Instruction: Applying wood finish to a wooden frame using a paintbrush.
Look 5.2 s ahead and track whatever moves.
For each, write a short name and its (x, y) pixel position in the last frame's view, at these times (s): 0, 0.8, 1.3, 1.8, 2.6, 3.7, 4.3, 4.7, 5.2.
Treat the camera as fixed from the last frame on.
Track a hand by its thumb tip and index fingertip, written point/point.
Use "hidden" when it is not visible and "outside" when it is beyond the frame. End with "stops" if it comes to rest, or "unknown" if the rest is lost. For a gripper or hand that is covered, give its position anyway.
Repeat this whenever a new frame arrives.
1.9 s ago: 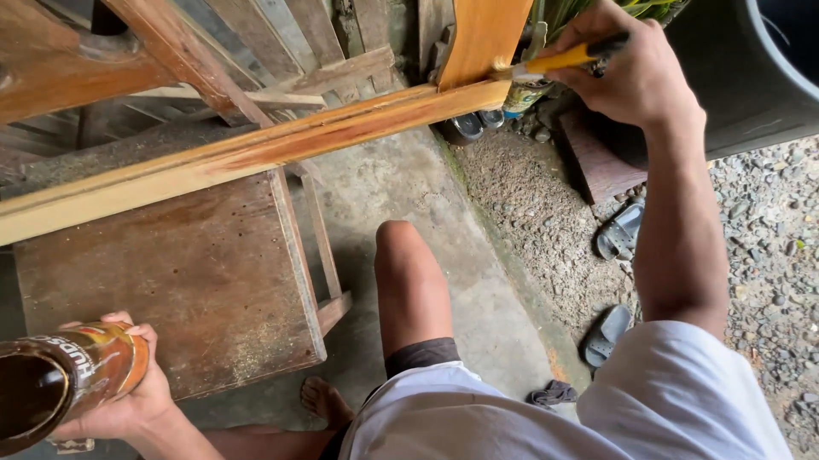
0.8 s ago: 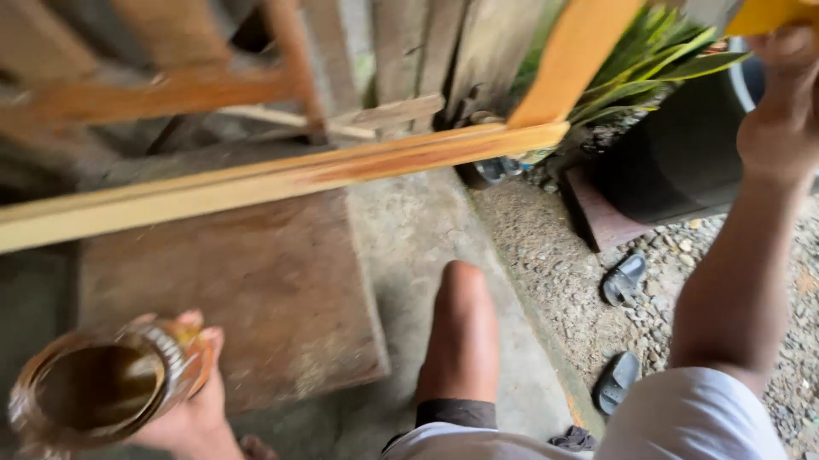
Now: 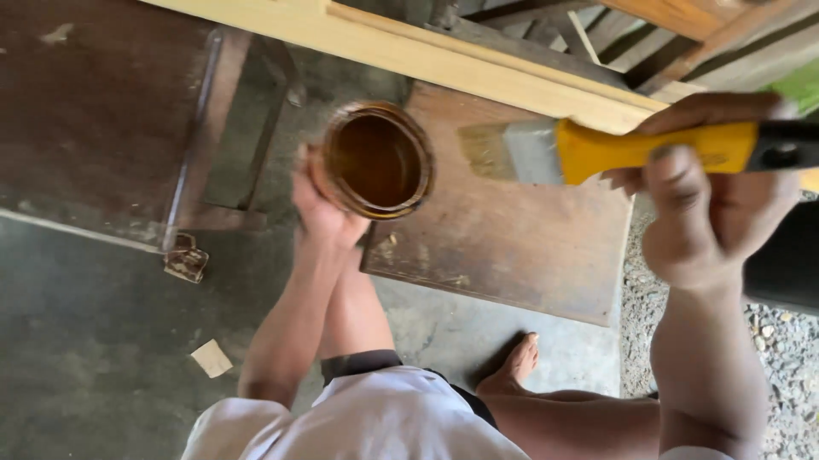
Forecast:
orange can of wood finish: (374, 162) (371, 168) (376, 141) (319, 123) (305, 131) (308, 173) (327, 185) (281, 181) (265, 187)
yellow-handled paintbrush: (621, 151) (404, 145) (473, 148) (576, 163) (563, 150) (476, 141) (511, 118) (647, 159) (663, 145)
left hand: (303, 151)/(344, 125) (311, 137)/(346, 119) (318, 118)/(352, 108) (262, 108)/(313, 99) (246, 110)/(305, 108) (271, 205)/(322, 143) (290, 212)/(335, 154) (238, 204)/(298, 148) (203, 198)/(256, 149)
right hand: (676, 147)/(665, 120) (397, 148)/(404, 131) (523, 151)/(506, 154) (602, 196)/(594, 187) (551, 173)/(559, 162) (480, 170)/(476, 143) (505, 161)/(494, 172) (640, 183)/(644, 163) (658, 170)/(647, 181)

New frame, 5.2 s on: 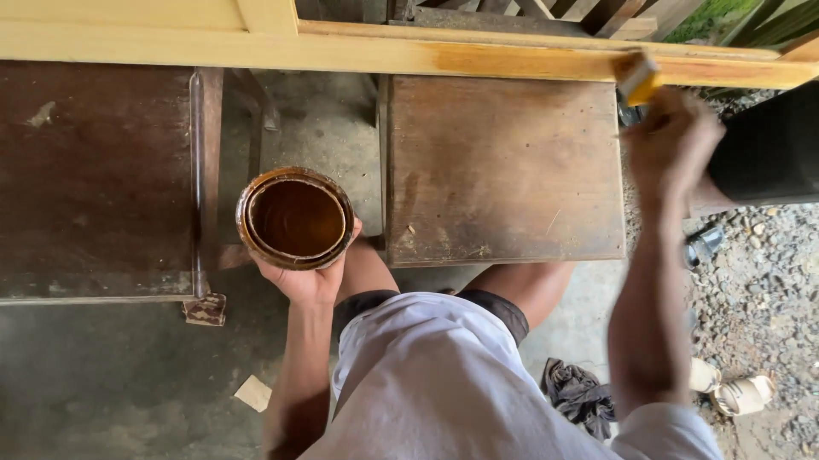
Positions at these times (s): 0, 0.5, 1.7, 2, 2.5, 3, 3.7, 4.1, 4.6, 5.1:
orange can of wood finish: (297, 220) (292, 224) (383, 200) (390, 187) (385, 191) (388, 190) (340, 220) (321, 233) (305, 254) (307, 255)
yellow-handled paintbrush: (645, 87) (474, 109) (718, 118) (656, 97) outside (765, 55) (520, 69) (630, 62) (347, 45) (346, 9)
left hand: (246, 245)/(277, 186) (251, 248)/(283, 197) (367, 226)/(388, 167) (373, 219)/(393, 158) (368, 226)/(386, 158) (366, 215)/(390, 153) (294, 239)/(329, 188) (274, 241)/(309, 196) (253, 267)/(284, 222) (257, 266)/(281, 232)
right hand: (646, 111)/(638, 124) (501, 157)/(489, 123) (698, 149)/(711, 134) (680, 114)/(693, 102) outside (807, 53)/(806, 52) (517, 112)/(511, 114) (635, 82)/(645, 61) (367, 53)/(361, 32) outside

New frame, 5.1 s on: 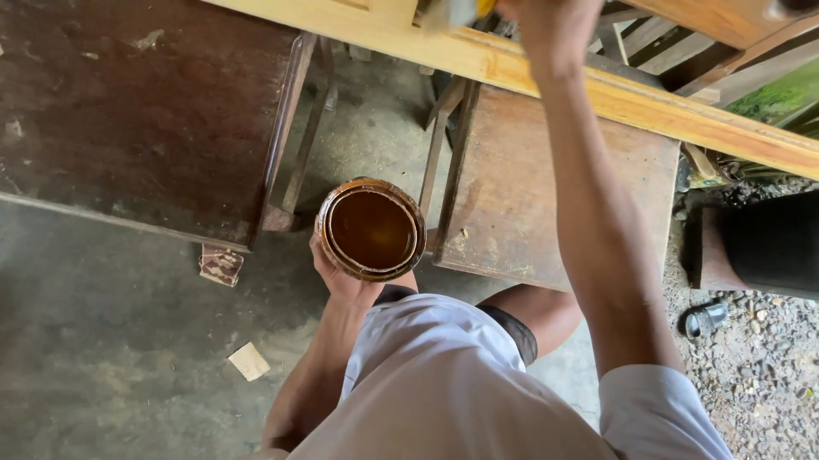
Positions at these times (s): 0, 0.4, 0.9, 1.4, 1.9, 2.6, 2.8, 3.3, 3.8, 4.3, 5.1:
orange can of wood finish: (370, 230) (377, 228) (388, 227) (397, 235) (388, 232) (404, 219) (454, 208) (509, 222) (505, 224) (499, 173) (415, 197)
yellow-handled paintbrush: (479, 6) (528, 24) (606, 99) (800, 191) (710, 156) (650, 182) (745, 212) (622, 231) (599, 217) (619, 151) outside
left hand: (321, 229)/(349, 201) (324, 229)/(345, 213) (343, 225)/(373, 202) (360, 234)/(398, 199) (363, 232)/(397, 201) (385, 214)/(421, 185) (421, 194)/(446, 174) (448, 202)/(478, 172) (444, 203)/(468, 175) (442, 152)/(480, 148) (360, 196)/(390, 175)
right hand: outside (561, 11)/outside (604, 127)/(609, 114) (805, 202)/(810, 196) (714, 167)/(749, 170) (645, 206)/(674, 212) (783, 233)/outside (618, 233)/(672, 202) (600, 205)/(652, 178) (654, 169)/(640, 172) unknown

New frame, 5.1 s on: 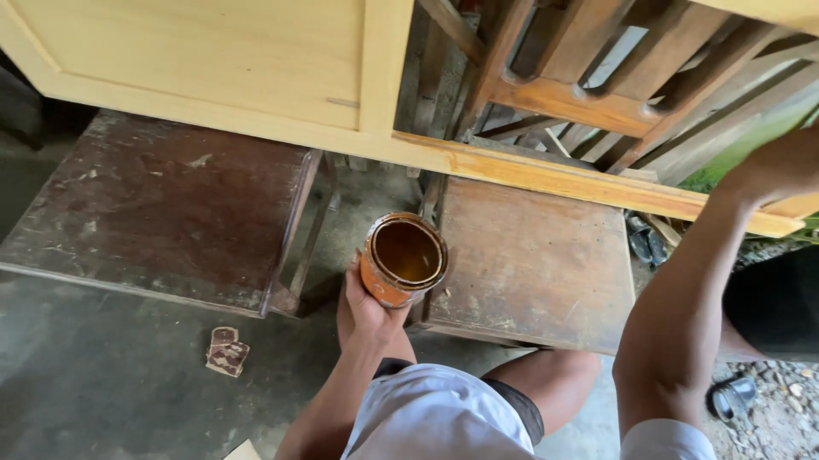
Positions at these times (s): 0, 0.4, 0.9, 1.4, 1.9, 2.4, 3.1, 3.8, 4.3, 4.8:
orange can of wood finish: (402, 259) (394, 259) (408, 263) (394, 259) (401, 260) (397, 264) (420, 263) (389, 230) (323, 199) (248, 186)
yellow-handled paintbrush: (483, 91) outside outside outside outside hidden hidden hidden (571, 178) (434, 216)
left hand: (356, 260)/(381, 243) (348, 256)/(376, 242) (362, 247)/(383, 246) (347, 264)/(358, 247) (360, 257)/(386, 237) (365, 266)/(390, 239) (403, 280)/(420, 232) (355, 229)/(373, 210) (271, 190)/(307, 181) (214, 169)/(247, 164)

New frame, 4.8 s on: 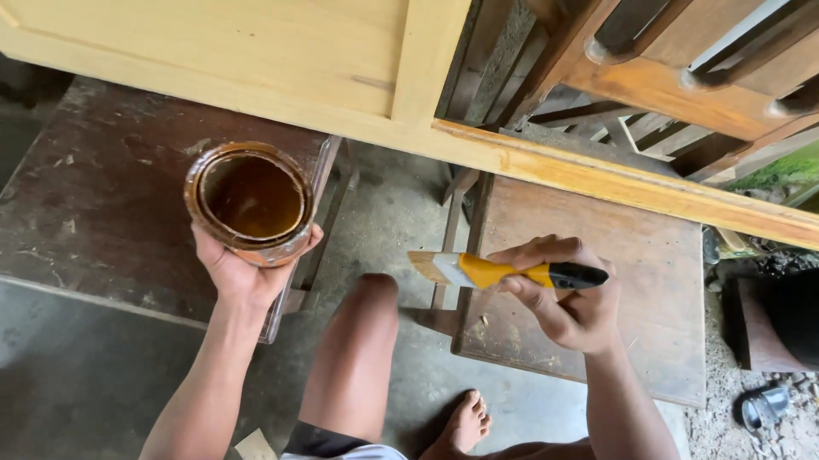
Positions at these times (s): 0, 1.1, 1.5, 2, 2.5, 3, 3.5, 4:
orange can of wood finish: (252, 204) (259, 219) (268, 214) (274, 209) (260, 193) (210, 188) stops
yellow-handled paintbrush: (493, 272) (231, 184) (247, 175) (356, 231) (395, 205) (430, 195) (353, 183) (431, 190)
left hand: (207, 189)/(252, 172) (188, 196)/(230, 179) (201, 195)/(250, 171) (212, 190)/(251, 171) (196, 190)/(249, 168) (148, 187)/(212, 169) (151, 193)/(224, 176) (163, 190)/(232, 172)
right hand: (508, 273)/(518, 259) (224, 199)/(227, 159) (245, 174)/(259, 151) (392, 235)/(400, 238) (410, 232)/(412, 225) (421, 220)/(423, 210) (353, 211)/(344, 208) (417, 211)/(406, 209)

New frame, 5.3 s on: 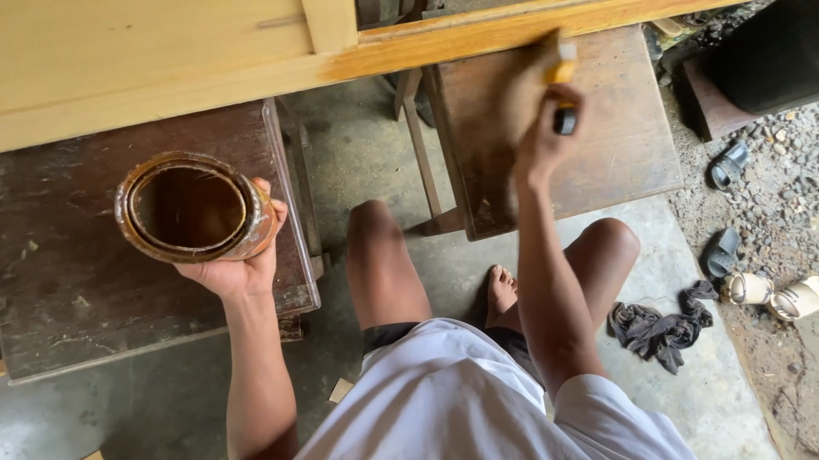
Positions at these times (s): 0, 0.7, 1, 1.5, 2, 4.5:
yellow-handled paintbrush: (562, 77) (585, 76) (368, 131) (553, 67) (428, 51) outside
left hand: (163, 232)/(204, 184) (177, 240)/(202, 177) (178, 241)/(201, 175) (181, 242)/(210, 173) (181, 237)/(207, 172) (171, 228)/(188, 161)
right hand: (545, 98)/(546, 88) (561, 105)/(567, 90) (392, 154)/(388, 155) (546, 107)/(543, 96) (447, 56)/(457, 52) outside

